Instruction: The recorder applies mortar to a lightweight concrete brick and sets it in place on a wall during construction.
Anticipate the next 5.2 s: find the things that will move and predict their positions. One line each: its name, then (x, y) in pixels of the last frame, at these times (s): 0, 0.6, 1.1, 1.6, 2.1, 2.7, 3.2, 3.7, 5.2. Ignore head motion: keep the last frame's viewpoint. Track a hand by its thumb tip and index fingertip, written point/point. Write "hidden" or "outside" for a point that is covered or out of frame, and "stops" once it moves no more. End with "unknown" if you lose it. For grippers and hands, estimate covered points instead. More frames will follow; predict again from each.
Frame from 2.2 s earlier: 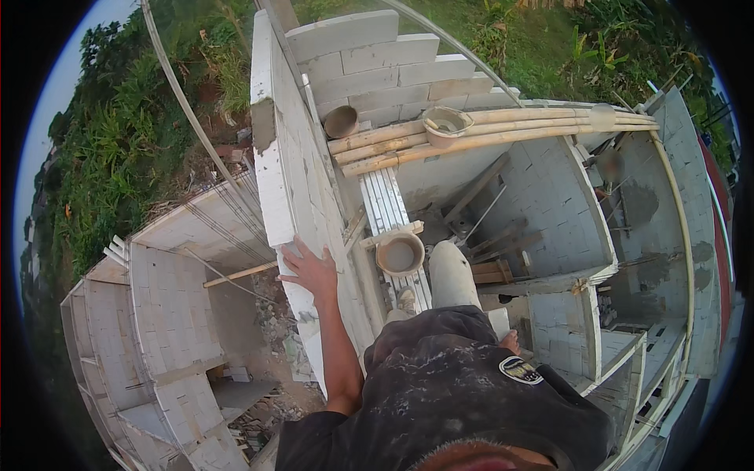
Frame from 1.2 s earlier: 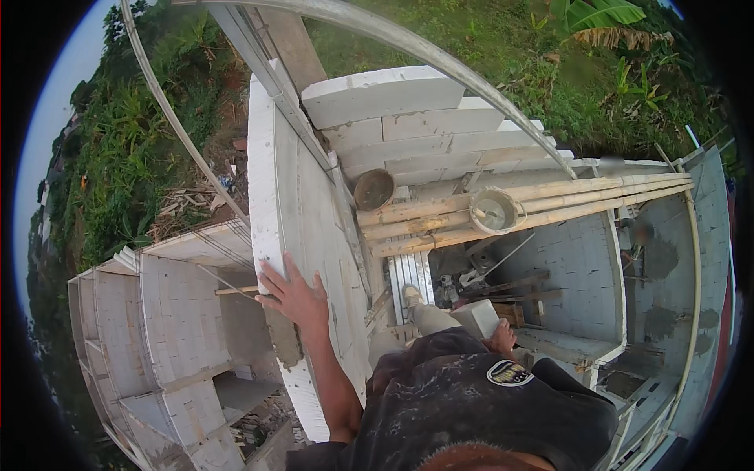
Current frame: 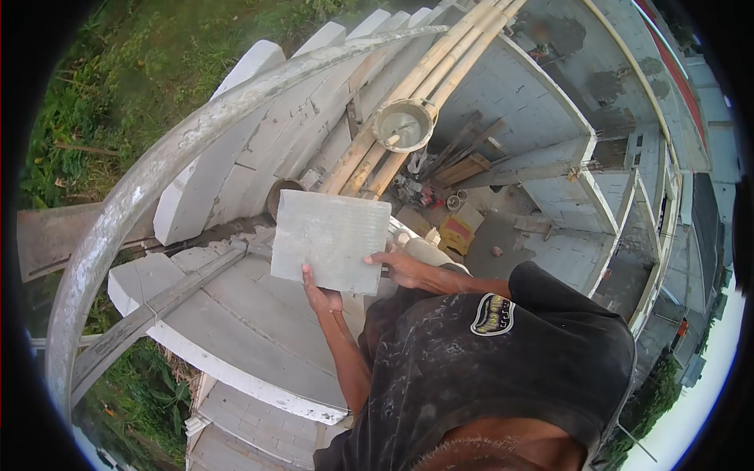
light grey concrete brick: (331, 241) (334, 246) (324, 257) (305, 225) (322, 169) (330, 154) (327, 156) (329, 156) (339, 155)
left hand: (305, 267)/(312, 252) (338, 265)/(296, 251) (334, 268)/(285, 257) (324, 262)/(285, 256) (329, 195)/(303, 188) (334, 178)/(310, 171) (332, 179)/(309, 171) (332, 180)/(308, 171) (336, 176)/(312, 161)
right hand: (370, 257)/(370, 240) (386, 243)/(397, 225) (348, 243)/(342, 254) (333, 210)/(323, 211) (341, 166)/(341, 151) (347, 153)/(352, 137) (387, 151)/(386, 136) (421, 122)/(423, 122) (415, 141)/(416, 149)

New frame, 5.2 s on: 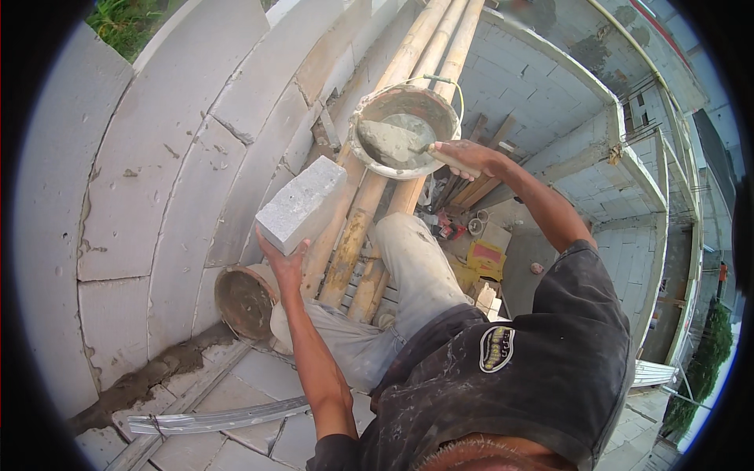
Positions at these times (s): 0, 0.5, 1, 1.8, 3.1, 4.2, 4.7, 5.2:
light grey concrete brick: (303, 205) (300, 202) (291, 214) (285, 214) (290, 220) (293, 215) (296, 207) (292, 213)
wooden-handled trowel: (412, 150) (424, 143) (307, 157) (299, 163) (411, 114) (350, 232) (321, 258) (361, 199)
left hand: (307, 243)/(258, 226) (302, 233)/(251, 221) (294, 240)/(254, 232) (293, 245)/(259, 235) (295, 253)/(261, 242) (301, 246)/(258, 236) stops
right hand: (436, 145)/(440, 161) (452, 143)/(450, 161) (355, 151)/(350, 136) (345, 165)/(330, 141) (447, 126)/(449, 136) (380, 230)/(378, 228) (361, 269)/(356, 243) (391, 209)/(392, 196)

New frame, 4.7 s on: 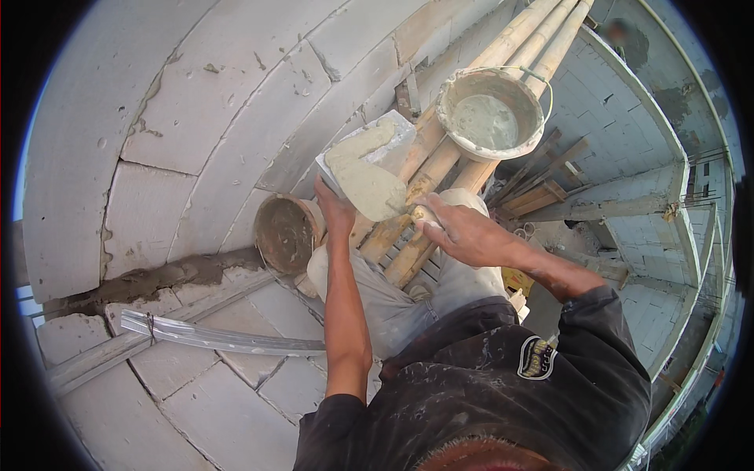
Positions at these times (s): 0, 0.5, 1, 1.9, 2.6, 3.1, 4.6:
wooden-handled trowel: (389, 200) (441, 158) (401, 199) (410, 210) (389, 221) (424, 153) (468, 158)
right hand: (424, 224)/(424, 198) (467, 177)/(469, 166) (437, 222)/(432, 207) (438, 237)/(441, 216) (423, 256)/(428, 235) (463, 161)/(460, 137) (469, 212)/(474, 189)

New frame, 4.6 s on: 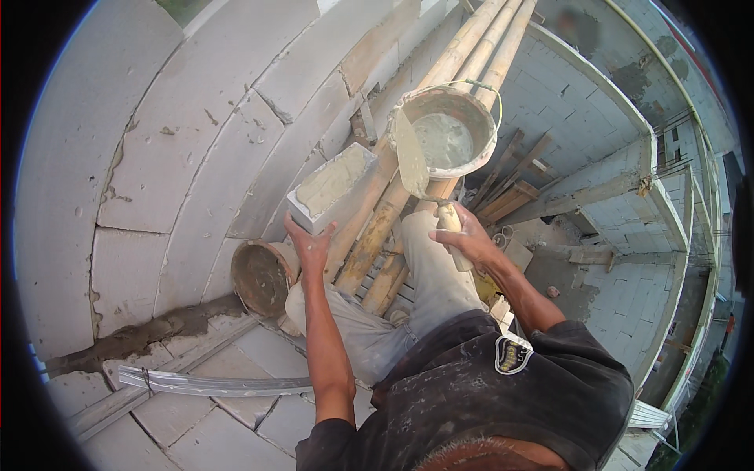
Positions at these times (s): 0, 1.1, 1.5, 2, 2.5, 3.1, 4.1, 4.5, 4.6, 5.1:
light grey concrete brick: (333, 188) (327, 204) (333, 204) (362, 194) (377, 182) (383, 179) (356, 199) (350, 207) stops
wooden-handled trowel: (424, 183) (460, 147) (460, 147) (460, 147) (460, 147) (460, 147) (452, 138) (453, 116) (454, 113) (468, 143)
left hand: (334, 224)/(289, 209) (321, 239)/(291, 218) (313, 228)/(284, 207) (323, 221)/(306, 220) (386, 149)/(322, 137) (411, 147)/(369, 95) (334, 211)/(297, 156) (319, 232)/(283, 176) (317, 235)/(282, 179) (316, 237)/(282, 183)
right hand: (431, 235)/(435, 211) (385, 203)/(357, 159) (376, 220)/(374, 179) (367, 238)/(389, 207) (362, 228)/(395, 212) (357, 225)/(393, 210) (451, 157)/(454, 144) (468, 115)/(467, 114) (469, 116)/(468, 115) (473, 149)/(483, 146)

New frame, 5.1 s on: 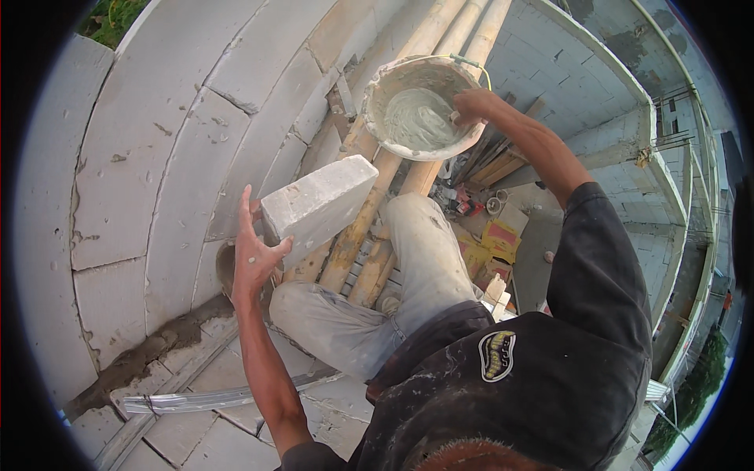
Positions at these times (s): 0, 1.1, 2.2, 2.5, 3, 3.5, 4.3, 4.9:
light grey concrete brick: (319, 206) (324, 219) (324, 226) (325, 229) (321, 226) (322, 227) (331, 217) (334, 212)
wooden-handled trowel: (454, 117) (451, 122) (365, 171) (374, 172) (347, 191) (354, 168) (400, 221) (345, 265)
left hand: (289, 241)/(247, 187) (293, 258)/(255, 214) (296, 266)/(256, 224) (297, 272)/(256, 231) (297, 266)/(255, 225) (296, 268)/(254, 228) (314, 257)/(267, 216) (315, 258)/(264, 220)
right hand: (459, 123)/(471, 119) (474, 134)/(478, 147) (412, 178)/(395, 154) (422, 183)/(404, 160) (387, 204)/(366, 183) (403, 193)/(396, 166) (425, 219)/(433, 240) (383, 278)/(400, 256)

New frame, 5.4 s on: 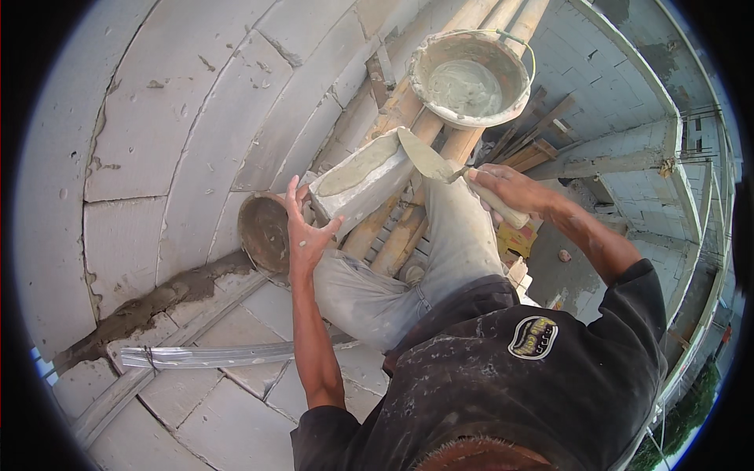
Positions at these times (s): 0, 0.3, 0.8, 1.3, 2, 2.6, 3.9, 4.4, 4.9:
light grey concrete brick: (363, 177) (359, 175) (381, 177) (386, 184) (285, 154) hidden hidden hidden hidden
wooden-handled trowel: (450, 171) (448, 213) (477, 91) (486, 97) (486, 97) hidden hidden hidden hidden
left hand: (342, 218)/(295, 177) (338, 218)/(291, 177) (354, 213)/(323, 162) (355, 221)/(332, 172) unknown
right hand: (470, 173)/(476, 195) (489, 201)/(496, 227) (488, 103)/(488, 86) (431, 145)/(420, 159) (478, 126)/(377, 190) unknown

